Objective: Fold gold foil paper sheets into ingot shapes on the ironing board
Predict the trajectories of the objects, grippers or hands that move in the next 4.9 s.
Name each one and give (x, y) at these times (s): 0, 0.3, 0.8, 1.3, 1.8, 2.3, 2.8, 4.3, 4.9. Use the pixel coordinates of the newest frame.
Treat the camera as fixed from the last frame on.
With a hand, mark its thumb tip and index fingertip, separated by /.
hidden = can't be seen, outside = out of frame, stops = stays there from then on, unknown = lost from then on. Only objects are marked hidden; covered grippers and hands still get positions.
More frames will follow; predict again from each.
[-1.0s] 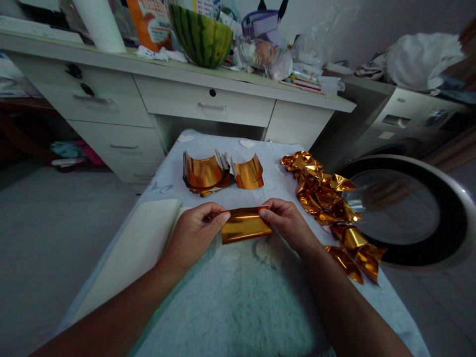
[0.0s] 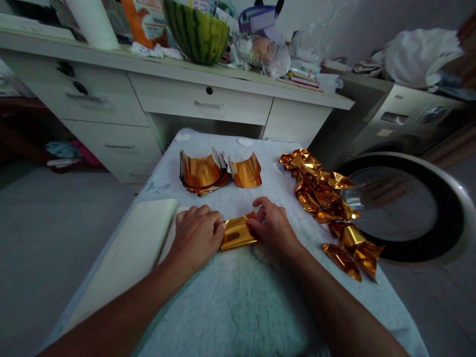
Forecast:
left hand: (222, 224)/(220, 231) (222, 225)/(218, 228) (223, 225)/(229, 227) (230, 239)/(228, 228) (231, 247)/(229, 229) (229, 249)/(232, 239) (229, 252)/(231, 251) (226, 253)/(237, 235) (226, 252)/(236, 235)
right hand: (252, 219)/(252, 208) (253, 219)/(253, 209) (250, 224)/(244, 232) (241, 230)/(243, 226) (226, 241)/(243, 228) (228, 244)/(242, 229) (231, 241)/(242, 229) (250, 242)/(258, 209) (259, 236)/(258, 204)

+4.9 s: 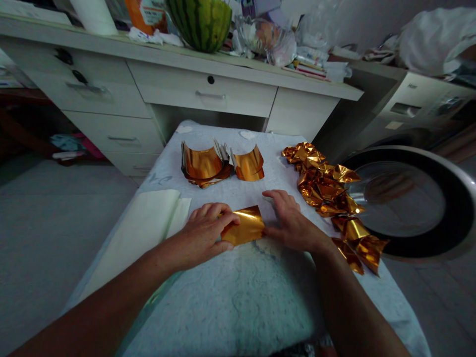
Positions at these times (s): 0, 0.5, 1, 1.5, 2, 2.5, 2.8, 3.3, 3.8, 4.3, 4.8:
gold foil paper sheet with white back: (244, 226) (240, 227) (247, 228) (250, 225) (251, 227) (244, 224) (245, 221) (243, 218) stops
left hand: (228, 243)/(238, 226) (226, 243)/(238, 225) (218, 246)/(238, 227) (238, 243)/(236, 234) (237, 242)/(240, 242) (232, 234)/(237, 226) (240, 247)/(236, 237) (231, 231)/(229, 238) (230, 227)/(227, 237) (229, 224)/(222, 233) (223, 225)/(218, 235)
right hand: (261, 228)/(260, 196) (235, 242)/(242, 198) (260, 234)/(261, 191) (261, 235)/(261, 192) (275, 221)/(270, 192) (258, 241)/(252, 227) (253, 235)/(251, 226) (256, 234)/(252, 229) (256, 224)/(257, 230) (257, 219)/(260, 225) (256, 220)/(260, 224)

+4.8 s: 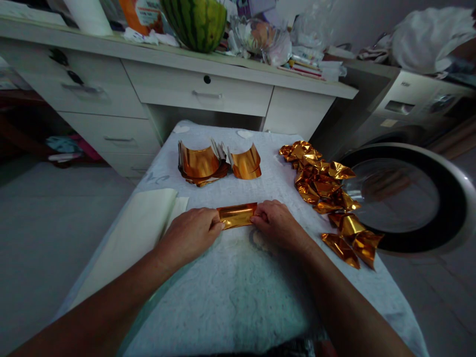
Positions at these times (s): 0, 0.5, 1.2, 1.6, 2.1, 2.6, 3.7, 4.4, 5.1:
left hand: (221, 223)/(215, 233) (220, 224)/(214, 231) (219, 221)/(216, 228) (220, 221)/(216, 225) (220, 229)/(218, 227) (221, 223)/(217, 231) (218, 224)/(218, 219) (226, 226)/(230, 227) (226, 239)/(237, 231)

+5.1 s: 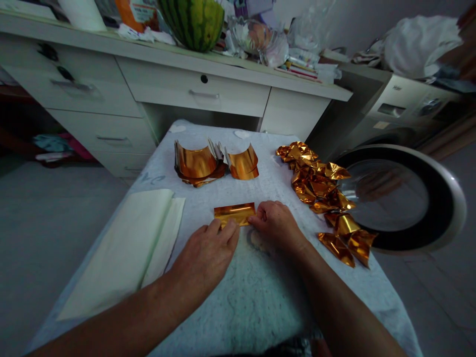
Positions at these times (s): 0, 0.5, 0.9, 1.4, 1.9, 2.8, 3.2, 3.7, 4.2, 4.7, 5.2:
left hand: (223, 239)/(235, 232) (222, 241)/(233, 235) (213, 247)/(221, 244) (215, 246)/(222, 243) (212, 246)/(219, 247) (213, 247)/(220, 244) (209, 242)/(216, 247) (225, 220)/(221, 188) (227, 209)/(226, 196) (226, 204)/(226, 194) (213, 199)/(213, 188)
right hand: (252, 217)/(259, 220) (249, 219)/(242, 222) (234, 221)/(240, 220) (232, 222)/(242, 213) (253, 221)/(263, 207) (249, 218)/(250, 209) (249, 219)/(251, 213) (251, 216)/(254, 215) (252, 209)/(255, 205) (254, 207)/(255, 209) (255, 202)/(258, 205)

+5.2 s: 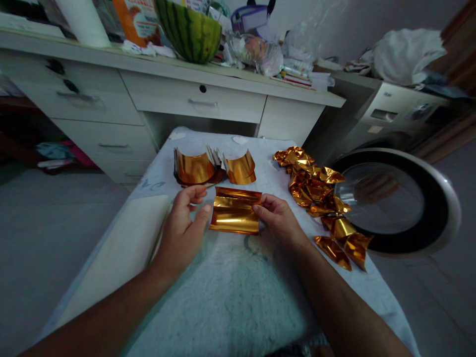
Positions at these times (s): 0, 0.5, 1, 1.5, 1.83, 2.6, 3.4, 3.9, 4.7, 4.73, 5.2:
gold foil paper sheet with white back: (236, 211) (229, 202) (229, 199) (233, 210) (233, 217) (235, 231) (237, 227) (236, 220) stops
left hand: (210, 205)/(210, 193) (236, 223)/(236, 211) (224, 214)/(224, 203) (225, 213)/(224, 202) (217, 212)/(213, 202) (220, 232)/(238, 228) (239, 261)/(239, 228) (231, 229)/(231, 238) (223, 228)/(228, 229) (223, 228)/(228, 228) (221, 225)/(226, 202)
right hand: (252, 207)/(255, 210) (237, 219)/(233, 216) (233, 229)/(224, 218) (253, 204)/(253, 208) (249, 209)/(255, 202) (247, 220)/(243, 221) (254, 238)/(245, 232) (249, 221)/(248, 229) (245, 219)/(249, 213) stops

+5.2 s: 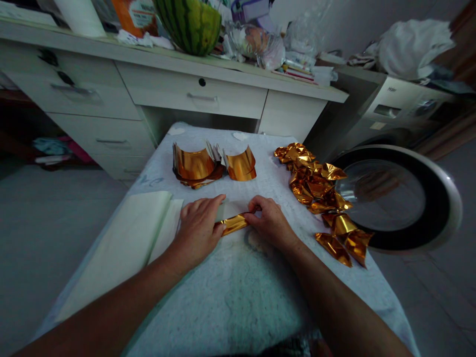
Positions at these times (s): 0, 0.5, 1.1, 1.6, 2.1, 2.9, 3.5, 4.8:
left hand: (221, 221)/(226, 199) (225, 222)/(225, 222) (228, 218)/(230, 219) (230, 219)/(232, 219) (231, 220)/(233, 221) (230, 222)/(234, 221) (231, 221)/(236, 223) (221, 226)/(225, 206)
right hand: (247, 215)/(248, 212) (247, 214)/(246, 212) (245, 214)/(249, 214) (243, 215)/(249, 219) (241, 219)/(246, 222) (243, 216)/(247, 220) (244, 215)/(249, 219) (244, 217)/(243, 216)

